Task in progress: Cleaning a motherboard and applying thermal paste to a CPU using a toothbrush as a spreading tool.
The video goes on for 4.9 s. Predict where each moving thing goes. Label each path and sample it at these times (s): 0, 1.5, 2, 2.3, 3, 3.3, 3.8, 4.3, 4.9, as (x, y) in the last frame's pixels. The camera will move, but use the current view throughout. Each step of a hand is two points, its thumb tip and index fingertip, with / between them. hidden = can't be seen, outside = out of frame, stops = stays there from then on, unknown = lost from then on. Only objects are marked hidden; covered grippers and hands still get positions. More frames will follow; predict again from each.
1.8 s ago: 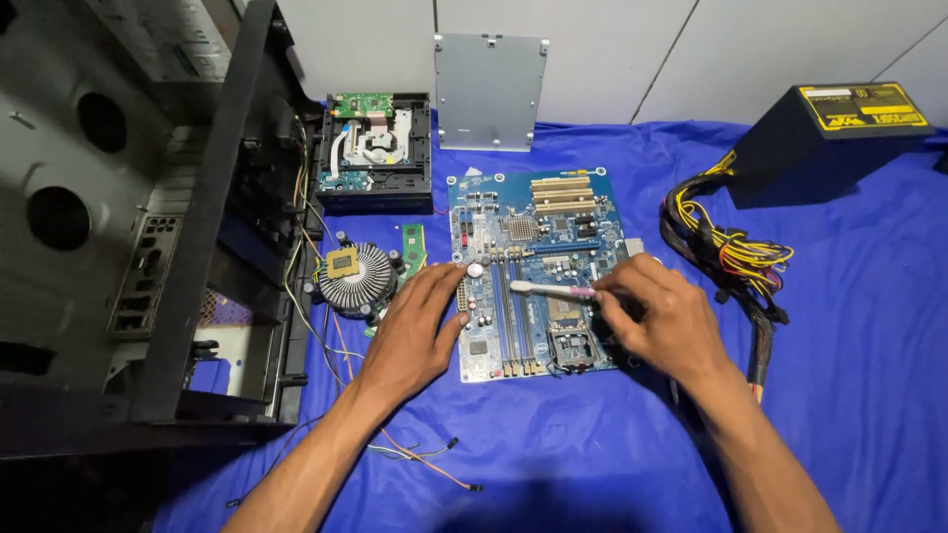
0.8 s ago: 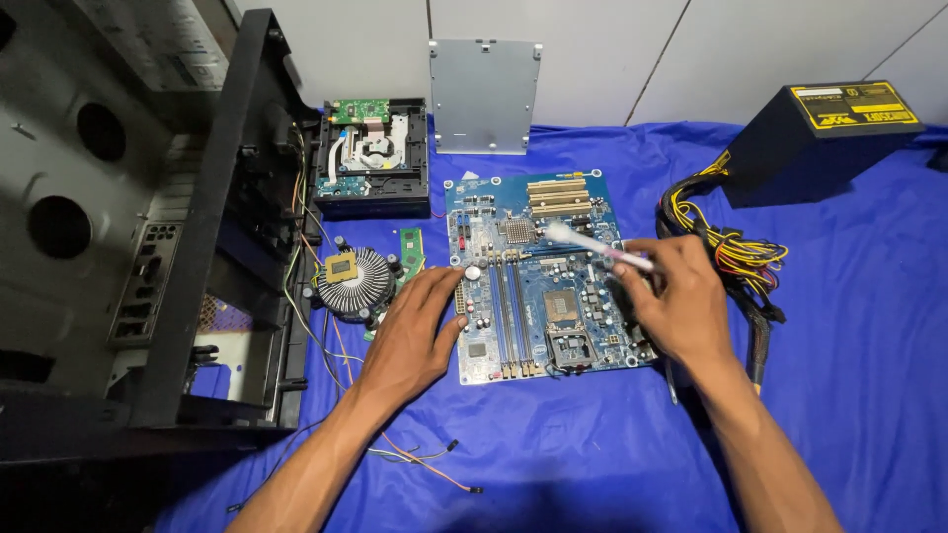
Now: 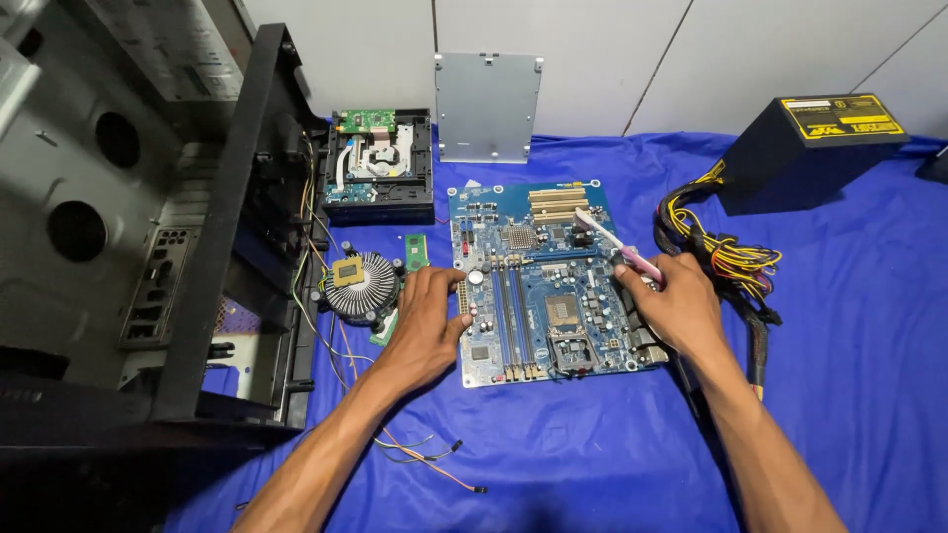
white and pink toothbrush: (619, 246) (590, 413) (585, 425) (592, 412) (590, 406) (594, 396) (601, 259) (539, 285) (522, 295)
blue motherboard: (545, 283) (524, 315) stops
left hand: (468, 319)/(464, 278) (452, 330)/(447, 305) (512, 381)/(506, 318) (512, 380)/(507, 316) (512, 379)/(507, 313) (513, 382)/(508, 315) (493, 356)/(468, 294) (496, 351)/(454, 287) (496, 348)/(457, 283)
right hand: (621, 274)/(643, 285) (608, 466)/(610, 435) (589, 476)/(609, 459) (587, 475)/(605, 449) (580, 466)/(603, 433) (608, 463)/(606, 417) (639, 265)/(635, 255) (569, 312)/(564, 298) (531, 338)/(542, 324)

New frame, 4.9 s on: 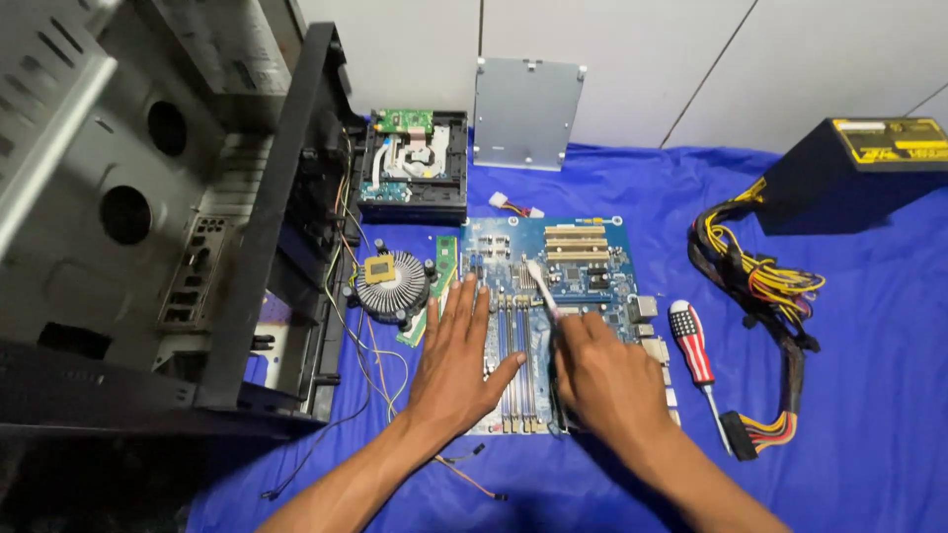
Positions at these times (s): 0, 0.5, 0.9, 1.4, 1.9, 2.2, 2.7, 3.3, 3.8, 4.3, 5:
white and pink toothbrush: (551, 302) (558, 310) (559, 294) (572, 283) (581, 273) (573, 279) (576, 277) (576, 275) (583, 274) (583, 276) (574, 281)
right hand: (558, 346)/(570, 333) (571, 354)/(579, 343) (571, 336)/(578, 324) (606, 288)/(593, 280) (616, 283)/(603, 274) (607, 290)/(591, 282) (614, 294)/(593, 280) (609, 287)/(597, 279) (624, 289)/(605, 280) (628, 295)/(604, 282) (616, 297)/(592, 286)

